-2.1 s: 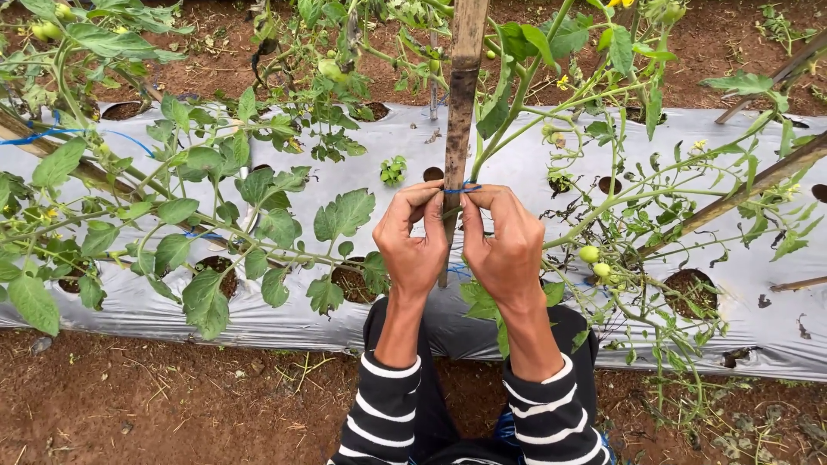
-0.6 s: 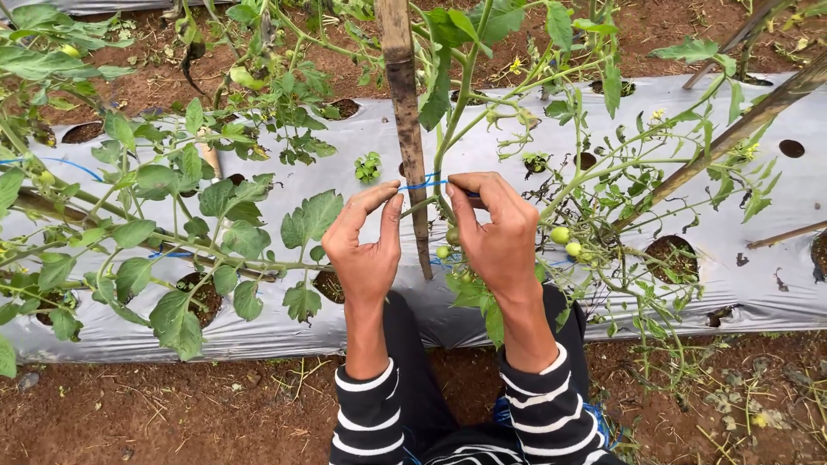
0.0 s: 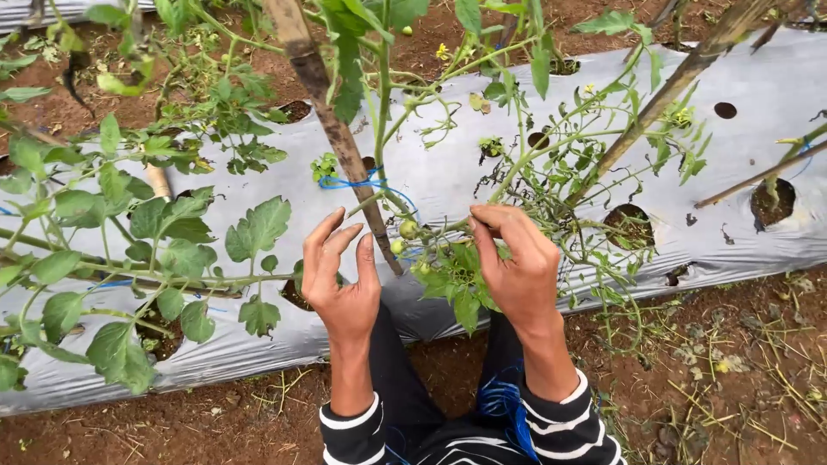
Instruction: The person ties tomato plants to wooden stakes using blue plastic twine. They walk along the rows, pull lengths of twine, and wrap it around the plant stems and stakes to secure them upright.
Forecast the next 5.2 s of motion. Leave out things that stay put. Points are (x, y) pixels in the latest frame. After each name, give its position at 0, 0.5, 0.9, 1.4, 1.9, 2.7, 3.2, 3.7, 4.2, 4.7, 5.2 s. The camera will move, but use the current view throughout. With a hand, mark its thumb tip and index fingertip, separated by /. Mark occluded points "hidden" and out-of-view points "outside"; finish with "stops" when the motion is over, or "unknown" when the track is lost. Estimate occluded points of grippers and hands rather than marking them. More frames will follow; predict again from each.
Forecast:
left hand: (363, 231)/(358, 225) (387, 262)/(386, 259) (438, 324)/(439, 323) outside outside outside unknown
right hand: (472, 217)/(469, 215) (538, 269)/(544, 269) (639, 317)/(645, 308) outside unknown

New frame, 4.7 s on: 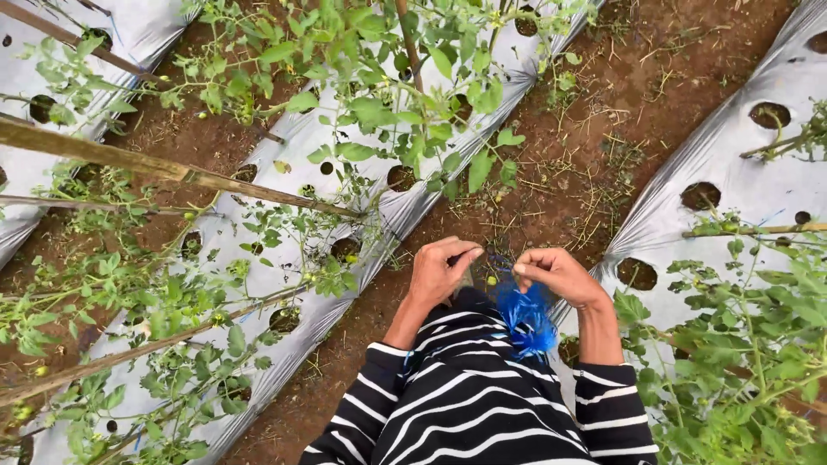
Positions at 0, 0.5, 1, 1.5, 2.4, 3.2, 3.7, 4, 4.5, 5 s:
blue twine piece: (499, 258) (487, 225) (550, 126) (582, 36) outside outside outside outside outside (343, 13)
leafy tomato plant: (394, 110) (394, 110) (394, 110) (394, 110) (394, 110) (394, 110) (394, 110) (386, 85) (384, 96) (379, 101)
left hand: (481, 251)/(482, 249) (457, 217)/(457, 212) (521, 118)/(523, 114) (570, 34)/(565, 37) (513, 12)/(512, 12) (477, 44)/(462, 53) (431, 76)/(416, 91) (422, 81)/(408, 91) (397, 94)/(385, 102) (392, 89)/(378, 95)
right hand: (512, 268)/(514, 279) (517, 230)/(515, 238) (570, 131)/(568, 138) (606, 21)/(578, 18) outside outside outside outside outside (348, 19)/(343, 21)

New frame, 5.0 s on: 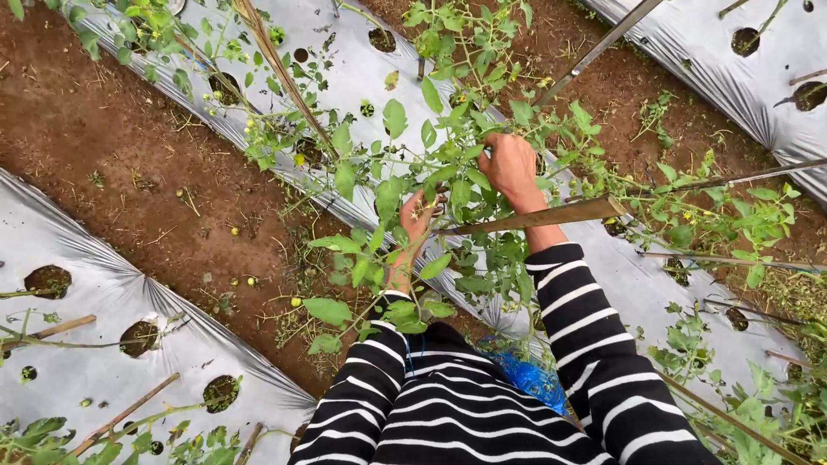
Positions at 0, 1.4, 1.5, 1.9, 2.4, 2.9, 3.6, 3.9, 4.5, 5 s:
blue twine piece: (487, 150) hidden hidden hidden (524, 199) (524, 202) hidden hidden hidden hidden
leafy tomato plant: (420, 187) (412, 195) (410, 196) (402, 215) (417, 235) (420, 243) (412, 238) (409, 226) (405, 207) (413, 208)
left hand: (430, 201)/(424, 186) (423, 198)/(421, 190) (422, 211)/(417, 204) (414, 242)/(410, 237) (413, 261)/(408, 257) (419, 272)/(415, 270) (369, 275)/(374, 265) (400, 242)/(396, 227) (414, 222)/(411, 203) (436, 217)/(436, 214)
right hand: (481, 156)/(480, 150) (460, 186)/(462, 174) (458, 185)/(461, 175) (464, 196)/(465, 193) (467, 207)/(471, 207) (470, 209)/(471, 211) (450, 182)/(449, 179) (454, 167)/(453, 165) (453, 187)/(452, 191) (447, 189)/(458, 198)

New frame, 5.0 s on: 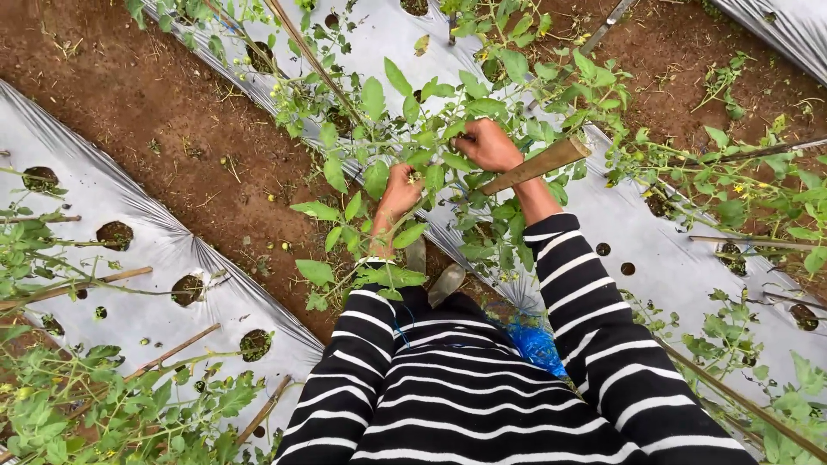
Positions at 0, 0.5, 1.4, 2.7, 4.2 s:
blue twine piece: hidden hidden (469, 200) (470, 176) (466, 179)
leafy tomato plant: (411, 161) (410, 178) (419, 180) (431, 160) (434, 158)
left hand: (436, 173)/(437, 169) (399, 192)/(396, 190) (424, 219)/(433, 209) (444, 186)/(452, 177) (482, 185)/(484, 180)
right hand: (450, 144)/(461, 153) (450, 146)/(452, 144) (485, 168)/(489, 179) (470, 167)/(475, 161) (466, 185)/(462, 178)

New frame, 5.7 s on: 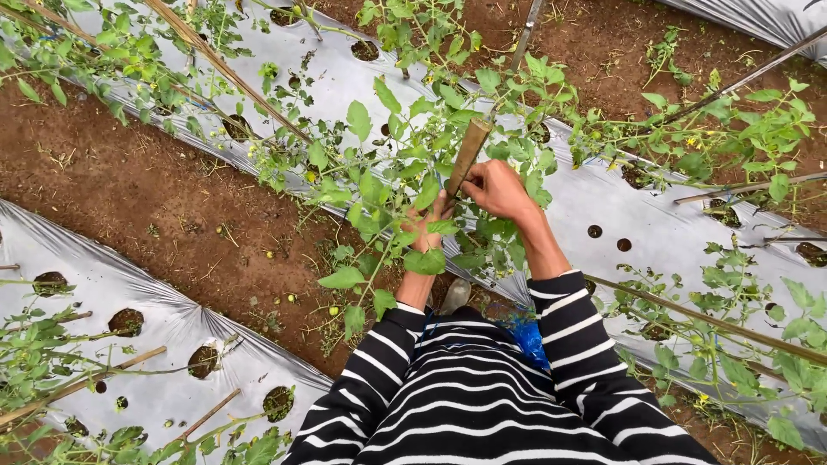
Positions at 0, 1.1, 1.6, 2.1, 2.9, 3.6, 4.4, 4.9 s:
blue twine piece: (454, 194) (446, 200) (448, 199) (438, 195) (439, 200) (432, 196) (439, 198) (435, 191)
leafy tomato plant: (407, 174) (400, 185) (400, 186) (391, 185) (388, 181) (384, 185) (386, 179) (393, 181)
left hand: (420, 203)/(437, 185) (446, 216)/(445, 194) (438, 211)/(439, 196) (415, 202)/(435, 195) (419, 214)/(436, 210) (407, 207)/(415, 186) (429, 217)/(412, 204) (425, 214)/(424, 215)
right hand: (464, 192)/(467, 196) (464, 219)/(462, 220) (468, 205)/(466, 200) (447, 198)/(445, 201) (453, 201)/(440, 199) (446, 199)/(449, 204) (448, 196)/(443, 194) (441, 184)/(436, 184)

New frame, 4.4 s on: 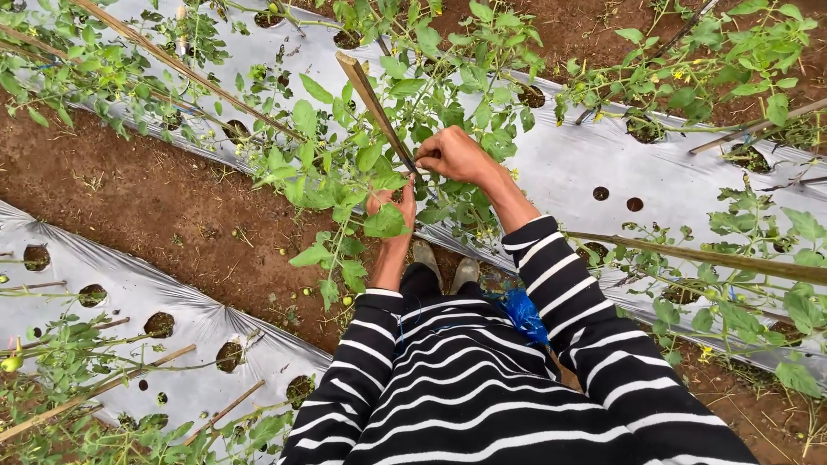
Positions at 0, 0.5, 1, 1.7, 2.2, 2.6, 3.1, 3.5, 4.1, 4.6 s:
left hand: (410, 192)/(392, 180) (402, 188)/(402, 189) (400, 188)/(404, 189) (400, 178)/(396, 171) (406, 186)/(395, 181) (416, 181)/(412, 187) (406, 180)/(401, 180) (417, 184)/(413, 189) (430, 191)/(406, 172) (427, 203)/(402, 182)

